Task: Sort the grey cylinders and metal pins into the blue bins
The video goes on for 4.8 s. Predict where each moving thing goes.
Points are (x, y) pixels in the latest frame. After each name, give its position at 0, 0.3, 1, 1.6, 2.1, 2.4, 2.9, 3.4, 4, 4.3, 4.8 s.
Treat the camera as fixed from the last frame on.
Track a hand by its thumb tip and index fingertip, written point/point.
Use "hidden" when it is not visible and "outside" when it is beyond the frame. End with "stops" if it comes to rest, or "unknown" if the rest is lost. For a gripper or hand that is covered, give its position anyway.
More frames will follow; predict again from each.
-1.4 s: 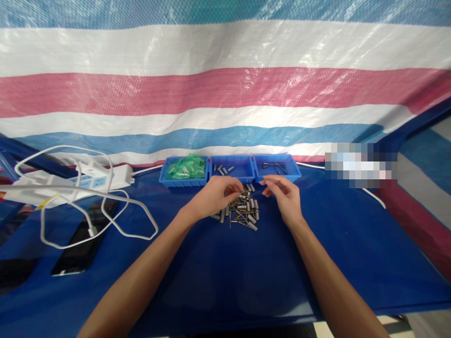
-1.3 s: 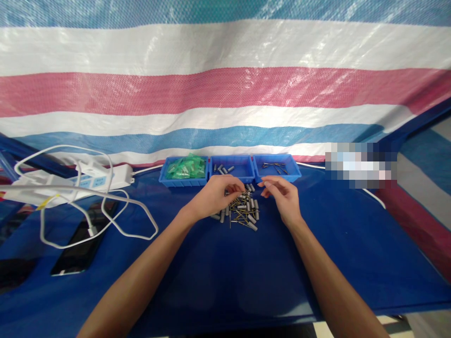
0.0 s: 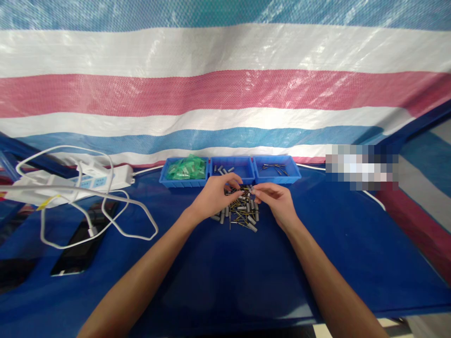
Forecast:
left hand: (242, 195)/(243, 187) (234, 205)/(240, 200) (237, 194)/(247, 190) (246, 189)/(245, 187) (246, 187)/(245, 187) (246, 190)/(247, 187) (248, 193)/(248, 189) (235, 204)/(242, 198) (235, 202)/(242, 200) (236, 202)/(242, 201) (239, 193)/(244, 193)
right hand: (254, 192)/(254, 188) (271, 180)/(273, 173) (266, 182)/(267, 179) (258, 189)/(256, 184) (253, 197)/(253, 187) (253, 197)/(252, 193) (255, 193)/(254, 189) (270, 181)/(273, 170) (268, 181)/(269, 177) (268, 181)/(268, 178) (263, 184)/(261, 181)

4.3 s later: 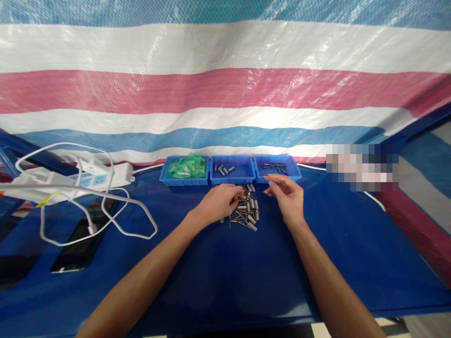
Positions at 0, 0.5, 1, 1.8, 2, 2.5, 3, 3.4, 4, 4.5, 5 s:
metal pin: hidden (244, 189) (247, 188) (249, 190) (249, 193) (255, 191) hidden hidden hidden hidden hidden
left hand: (236, 201)/(242, 200) (240, 192)/(245, 192) (242, 191)/(245, 185) (244, 192)/(249, 182) (243, 194)/(250, 184) (239, 200)/(239, 197) (234, 202)/(241, 202) (238, 195)/(243, 195) (243, 187)/(242, 182) (245, 191)/(242, 183) (248, 195)/(245, 189)
right hand: (269, 181)/(269, 178) (264, 184)/(262, 181) (256, 191)/(254, 184) (255, 195)/(254, 187) (255, 195)/(254, 190) (264, 186)/(259, 188) (273, 180)/(268, 176) (269, 182)/(264, 179) (260, 189)/(255, 185) (256, 194)/(253, 185) (253, 195)/(253, 192)

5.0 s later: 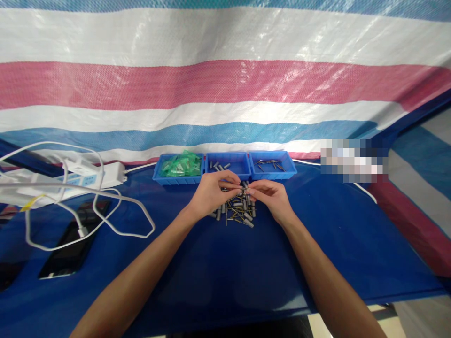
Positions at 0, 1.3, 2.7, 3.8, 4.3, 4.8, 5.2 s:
left hand: (243, 192)/(240, 186) (229, 198)/(239, 194) (239, 188)/(238, 173) (229, 198)/(238, 193) (230, 196)/(239, 194) (231, 198)/(240, 196) (231, 194)/(238, 195)
right hand: (249, 192)/(248, 189) (265, 177)/(264, 174) (249, 192)/(248, 184) (265, 176)/(267, 167) (265, 177)/(264, 173) stops

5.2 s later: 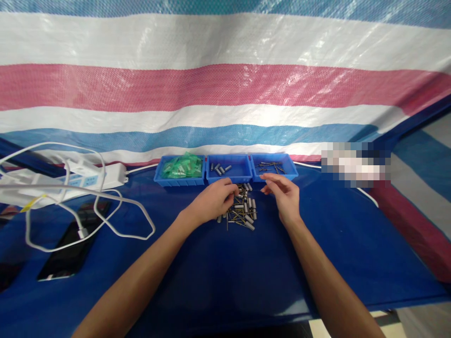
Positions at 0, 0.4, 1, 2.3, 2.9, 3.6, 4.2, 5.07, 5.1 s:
left hand: (232, 196)/(239, 197) (238, 189)/(242, 188) (245, 190)/(245, 188) (228, 199)/(232, 195) (229, 199)/(236, 196) (234, 193)/(242, 194) (242, 190)/(246, 182) stops
right hand: (268, 180)/(265, 176) (259, 185)/(256, 181) (249, 196)/(247, 189) (268, 179)/(270, 171) (267, 180)/(266, 175) (266, 180)/(265, 176) (256, 187)/(254, 184) (250, 194)/(249, 191) (250, 194)/(248, 191)

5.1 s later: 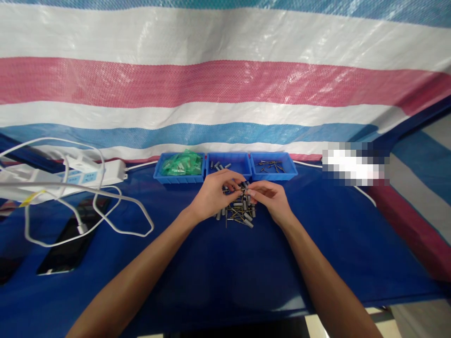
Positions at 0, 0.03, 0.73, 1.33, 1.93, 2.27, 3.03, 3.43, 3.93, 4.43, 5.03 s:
left hand: (241, 191)/(245, 183) (241, 191)/(245, 183) (224, 199)/(232, 198) (225, 196)/(232, 199) (229, 194)/(233, 197) (227, 198)/(234, 196) (226, 190)/(235, 187) (238, 186)/(241, 176) (237, 180)/(241, 170) (240, 186)/(243, 175) (245, 195)/(246, 183)
right hand: (249, 192)/(247, 189) (248, 192)/(247, 189) (270, 176)/(269, 170) (267, 177)/(266, 171) (268, 177)/(266, 171) (267, 178)/(265, 171) (266, 178)/(264, 173) (256, 185)/(253, 180) (252, 188)/(248, 185) (249, 193)/(247, 184) (247, 193)/(246, 190)

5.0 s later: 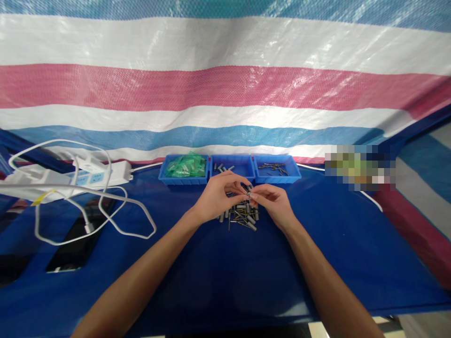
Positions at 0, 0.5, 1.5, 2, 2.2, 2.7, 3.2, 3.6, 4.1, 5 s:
left hand: (250, 198)/(251, 186) (230, 200)/(237, 198) (240, 192)/(244, 192) (247, 189)/(240, 198) (247, 191)/(244, 196) (245, 193)/(245, 191) (246, 197)/(246, 195) (229, 196)/(233, 190) (229, 193)/(235, 194) (241, 188)/(247, 182)
right hand: (252, 195)/(251, 192) (270, 179)/(274, 172) (257, 189)/(257, 183) (249, 201)/(248, 191) (250, 198)/(250, 192) (252, 196)/(252, 191) (251, 196)/(250, 192) (269, 181)/(270, 172) (267, 182)/(265, 178) (259, 189)/(257, 184)

